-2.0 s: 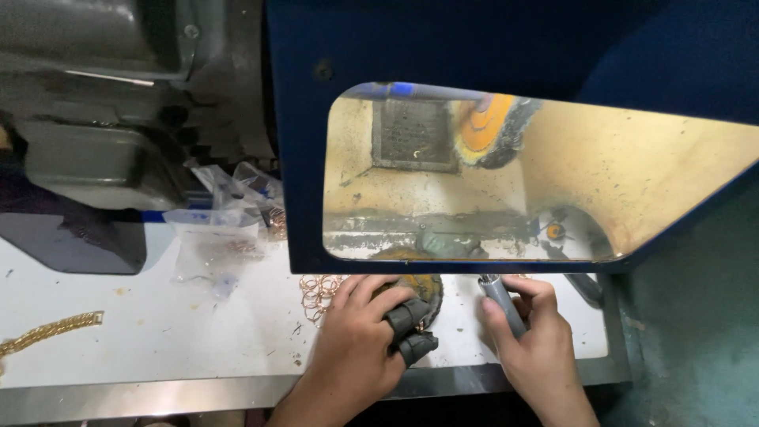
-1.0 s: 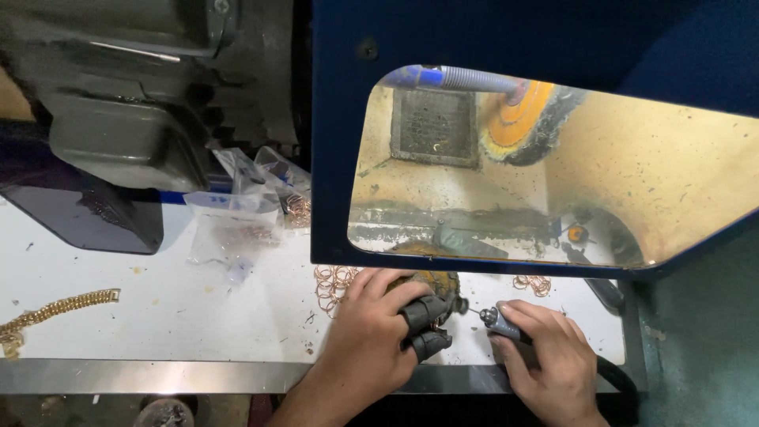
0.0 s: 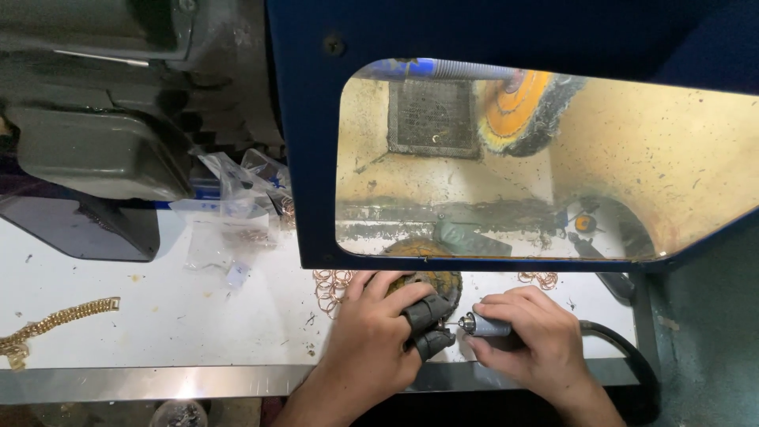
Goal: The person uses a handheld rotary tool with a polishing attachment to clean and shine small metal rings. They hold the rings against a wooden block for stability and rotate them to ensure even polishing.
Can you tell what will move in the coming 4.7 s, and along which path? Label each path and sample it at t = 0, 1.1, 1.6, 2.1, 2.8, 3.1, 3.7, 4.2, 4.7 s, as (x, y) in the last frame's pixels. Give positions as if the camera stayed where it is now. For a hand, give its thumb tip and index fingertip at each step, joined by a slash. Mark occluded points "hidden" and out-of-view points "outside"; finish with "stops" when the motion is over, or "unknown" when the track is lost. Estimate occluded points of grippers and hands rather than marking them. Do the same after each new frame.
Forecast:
gray handheld rotary tool: (491, 325) (492, 324) (491, 324) (493, 325) (492, 326) (491, 322) (490, 324) (493, 326) (564, 314)
left hand: (421, 334)/(432, 310) (418, 338)/(430, 314) (413, 341)/(431, 314) (420, 340)/(431, 317) (439, 338)/(438, 312) (436, 337)/(436, 313) (426, 338)/(434, 313) (433, 338)/(431, 316) (425, 338)/(435, 314)
right hand: (468, 336)/(475, 310) (468, 334)/(475, 309) (467, 336)/(476, 309) (469, 336)/(477, 309) (470, 336)/(477, 311) (469, 332)/(477, 307) (467, 335)/(476, 310) (469, 337)/(477, 312) (537, 307)/(563, 297)

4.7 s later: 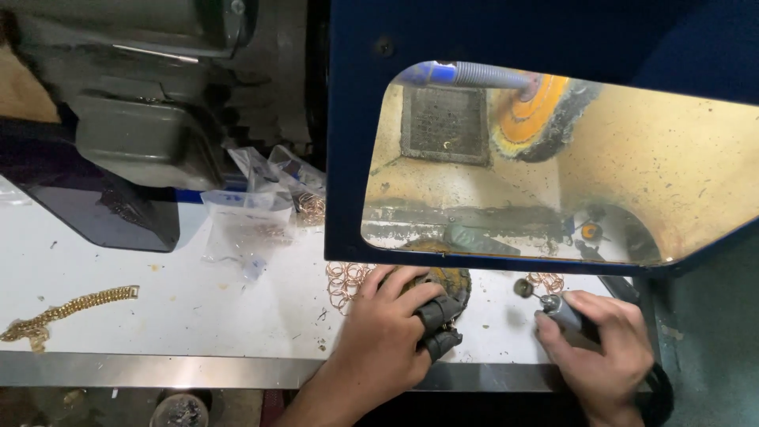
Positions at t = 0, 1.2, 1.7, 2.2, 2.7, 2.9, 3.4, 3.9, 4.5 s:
gray handheld rotary tool: (569, 317) (610, 311) (605, 305) (606, 298) (560, 279) (560, 279) (533, 290) (502, 291) (489, 279)
small metal ring: hidden hidden hidden hidden hidden hidden (516, 290) (442, 307) (447, 311)
left hand: (434, 335)/(444, 312) (328, 349)/(315, 333) (441, 415)/(428, 397) (462, 402)/(443, 408) (411, 369)/(406, 318) (387, 343)/(389, 312) (420, 344)/(410, 298) (399, 340)/(410, 291) (436, 338)/(433, 296)
right hand: (543, 309)/(569, 299) (590, 305)/(613, 288) (586, 300)/(608, 284) (573, 291)/(611, 273) (540, 280)/(554, 248) (540, 280)/(557, 249) (508, 298)/(534, 285) (472, 301)/(505, 301) (454, 309)/(473, 252)

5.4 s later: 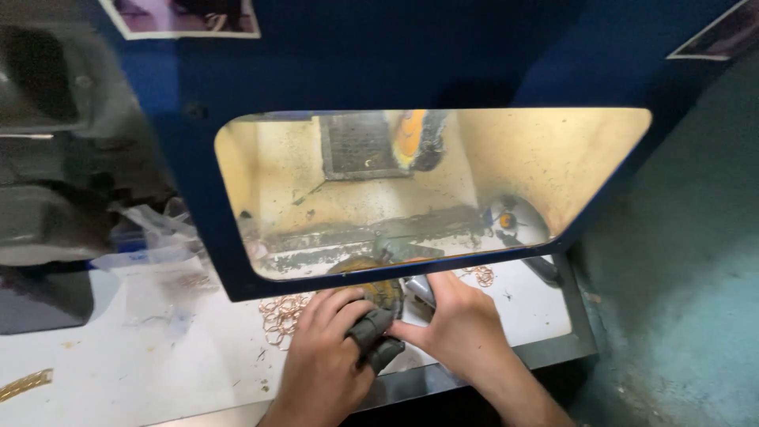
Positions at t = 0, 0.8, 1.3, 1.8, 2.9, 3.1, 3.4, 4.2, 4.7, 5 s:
gray handheld rotary tool: (421, 292) (469, 283) (495, 263) (490, 263) (424, 302) (421, 302) (425, 304) (414, 309) stops
left hand: (376, 350)/(382, 314) (383, 345)/(373, 317) (395, 346)/(364, 304) (381, 342)/(361, 305) (384, 338)/(364, 307) (383, 338)/(361, 306) (381, 341)/(362, 306) (364, 344)/(356, 319) (363, 344)/(362, 314) (370, 340)/(364, 315)
right hand: (386, 324)/(415, 271) (436, 300)/(455, 253) (477, 266)/(480, 233) (477, 267)/(478, 236) (395, 325)/(396, 281) (394, 324)/(394, 283) (400, 322)/(396, 282) (392, 330)/(392, 290) (389, 326)/(398, 290) (388, 327)/(388, 284)

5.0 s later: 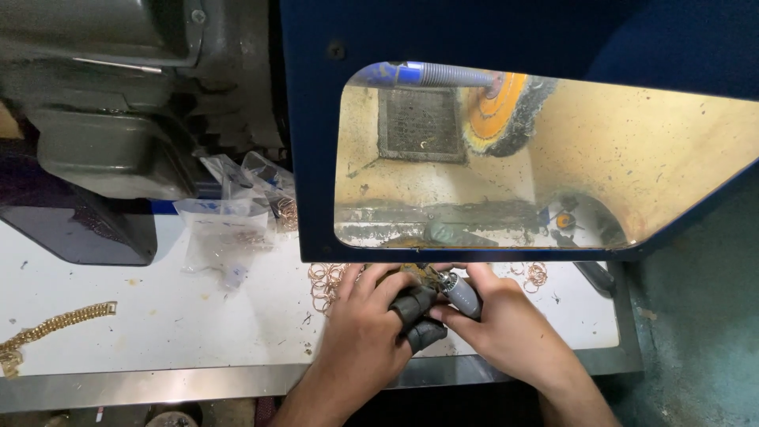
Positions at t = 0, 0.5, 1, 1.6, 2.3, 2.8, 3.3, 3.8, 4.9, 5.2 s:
gray handheld rotary tool: (463, 297) (466, 284) (473, 284) (508, 296) (510, 301) (483, 314) stops
left hand: (418, 322)/(416, 296) (431, 320)/(416, 295) (412, 326)/(415, 299) (434, 330)/(420, 294) (430, 326)/(424, 295) (415, 325)/(428, 295) (410, 325)/(425, 298) (418, 326)/(432, 299) stops
right hand: (436, 312)/(438, 270) (429, 311)/(465, 294) (434, 309)/(458, 253) (487, 297)/(507, 277) (489, 312)/(510, 280) (457, 325)/(466, 297) (457, 324)/(463, 299) (458, 324)/(465, 299) (459, 322)/(465, 297) (461, 317)/(465, 294)

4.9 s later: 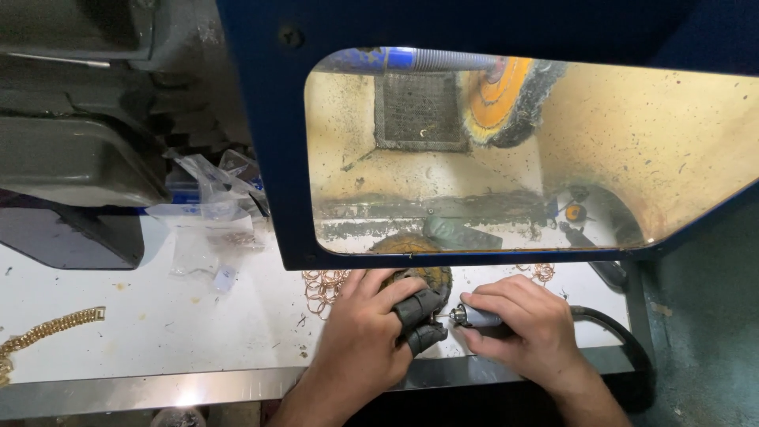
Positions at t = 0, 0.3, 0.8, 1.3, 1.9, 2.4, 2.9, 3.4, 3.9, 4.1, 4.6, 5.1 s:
gray handheld rotary tool: (482, 317) (483, 315) (484, 317) (485, 317) (484, 316) (483, 318) (484, 319) (483, 316) (483, 316) (485, 318) (482, 317) (552, 303)
left hand: (419, 329)/(428, 299) (415, 330)/(427, 301) (407, 330)/(425, 303) (419, 327)/(426, 301) (420, 328)/(425, 303) (415, 329)/(424, 302) (432, 327)/(430, 305) (426, 331)/(428, 303) (424, 329)/(426, 303) (425, 333)/(426, 305) (411, 332)/(427, 305) (434, 333)/(428, 308)
right hand: (458, 325)/(463, 299) (460, 319)/(464, 296) (462, 323)/(464, 300) (462, 324)/(465, 300) (459, 323)/(465, 297) (459, 325)/(466, 300) (461, 326)/(465, 300) (458, 323)/(464, 298) (458, 324)/(464, 298) (460, 326)/(465, 300) (460, 325)/(465, 299) (525, 294)/(551, 281)

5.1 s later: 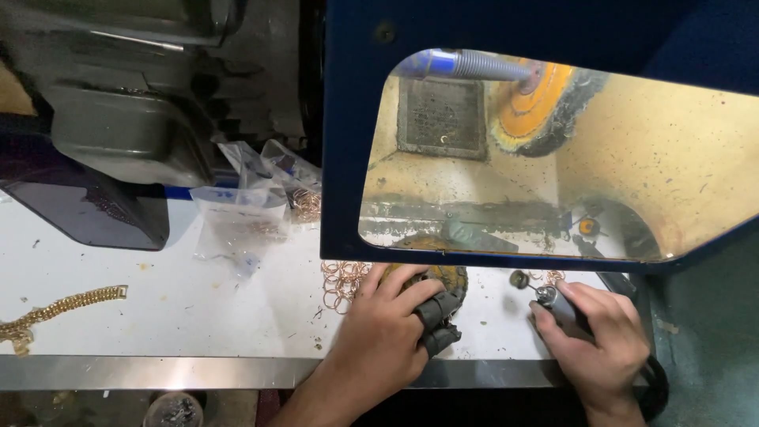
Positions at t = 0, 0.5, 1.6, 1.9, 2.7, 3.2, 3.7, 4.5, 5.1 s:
gray handheld rotary tool: (563, 311) (563, 309) (586, 292) (592, 292) (480, 298) (475, 297) (474, 280) (459, 292) (555, 290)
small metal ring: (447, 321) (413, 313) hidden hidden hidden hidden hidden hidden hidden
small metal ring: hidden hidden (542, 293) (545, 297) (442, 301) (450, 295) (451, 293) (436, 315) (431, 317)
left hand: (448, 332)/(443, 307) (422, 327)/(404, 281) (394, 344)/(390, 306) (390, 343)/(392, 306) (398, 340)/(391, 308) (396, 338)/(390, 301) (404, 340)/(404, 309) (425, 334)/(438, 295) (420, 334)/(423, 298)
right hand: (536, 301)/(564, 289) (538, 294)/(563, 284) (558, 290)/(575, 280) (560, 289)/(581, 285) (457, 312)/(460, 284) (457, 307)/(457, 275) (459, 294)/(476, 295) (440, 315)/(443, 266) (528, 290)/(549, 280)

